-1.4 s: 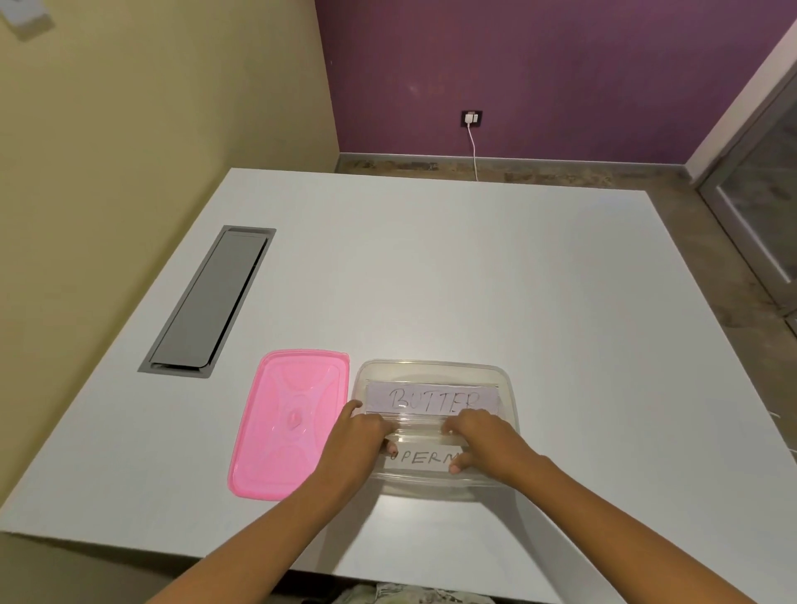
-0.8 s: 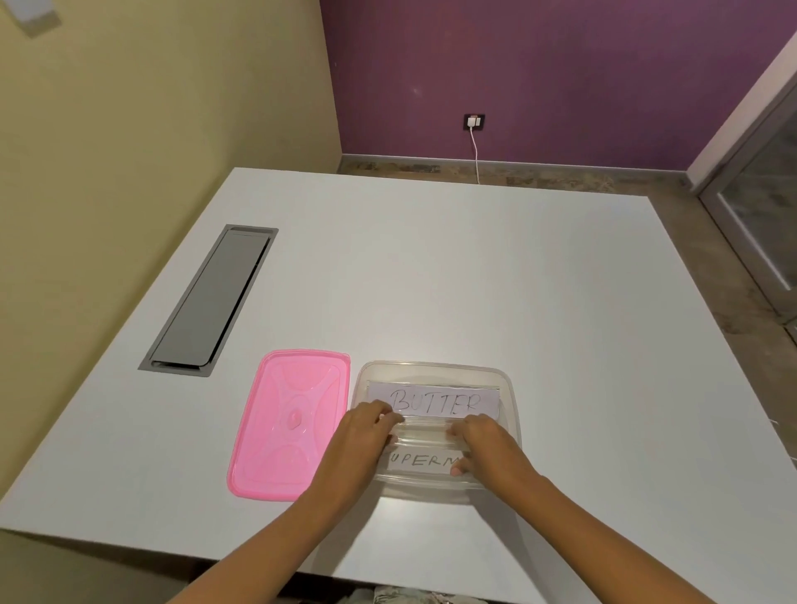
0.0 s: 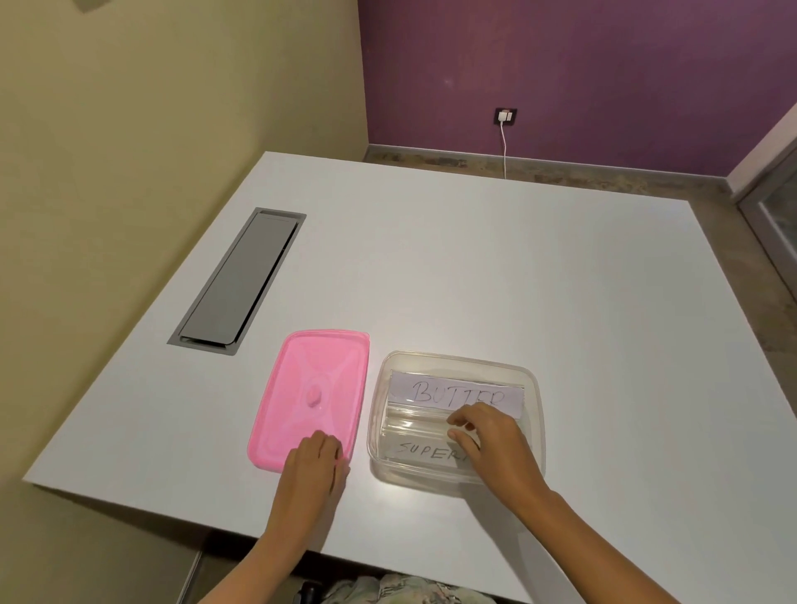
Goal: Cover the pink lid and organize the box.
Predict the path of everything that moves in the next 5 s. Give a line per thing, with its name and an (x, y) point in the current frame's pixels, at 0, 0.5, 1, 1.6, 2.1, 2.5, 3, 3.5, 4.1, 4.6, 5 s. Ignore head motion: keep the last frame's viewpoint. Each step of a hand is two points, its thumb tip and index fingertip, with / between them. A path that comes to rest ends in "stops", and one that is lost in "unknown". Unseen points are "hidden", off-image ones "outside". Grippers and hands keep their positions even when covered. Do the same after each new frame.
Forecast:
pink plastic lid: (311, 397) (309, 362) (420, 351) (462, 415) (459, 414) stops
left hand: (335, 459)/(336, 463) (261, 341)/(271, 331) (308, 284)/(333, 288) (396, 338)/(399, 343) (394, 345)/(392, 348) (393, 349)/(394, 351) (393, 349)/(396, 352) (398, 342)/(394, 353) (395, 344)/(393, 359) (389, 340)/(390, 361) (386, 344)/(385, 362)
right hand: (453, 426)/(451, 418) (455, 399)/(455, 381) (506, 355)/(501, 350) (539, 431)/(538, 432) (531, 424)/(541, 419) (527, 426)/(547, 415) (537, 425)/(544, 419) (552, 428)/(540, 417) (550, 427)/(544, 419) (524, 418)/(540, 418) (535, 358)/(532, 375)

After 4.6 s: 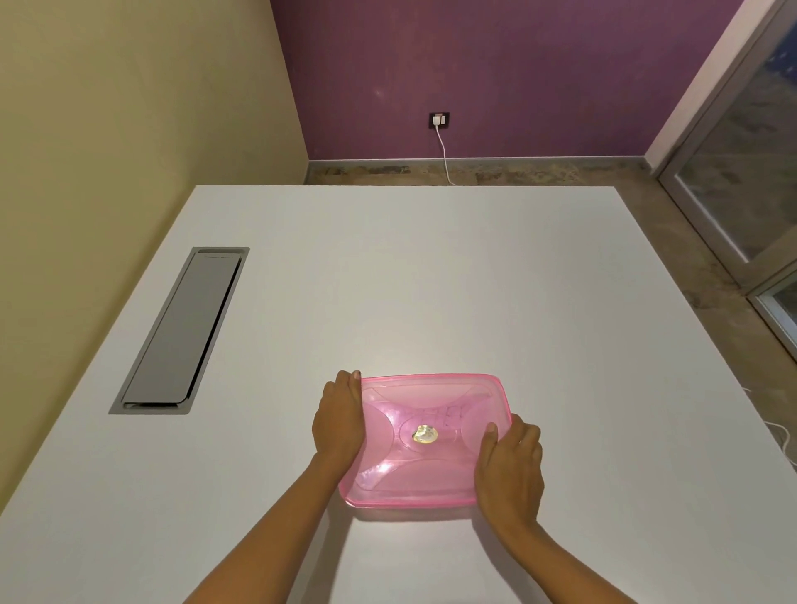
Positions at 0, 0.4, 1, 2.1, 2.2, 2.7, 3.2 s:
left hand: (350, 372)/(355, 393) (348, 377)/(350, 396) (348, 377)/(350, 395) (323, 441)/(341, 451) (321, 444)/(337, 454) (322, 449)/(333, 455) (323, 451)/(334, 460)
right hand: (495, 429)/(511, 424) (497, 366)/(497, 382) (493, 369)/(485, 383) (496, 376)/(487, 382) (497, 371)/(488, 379) (531, 417)/(523, 442) (537, 424)/(519, 451)

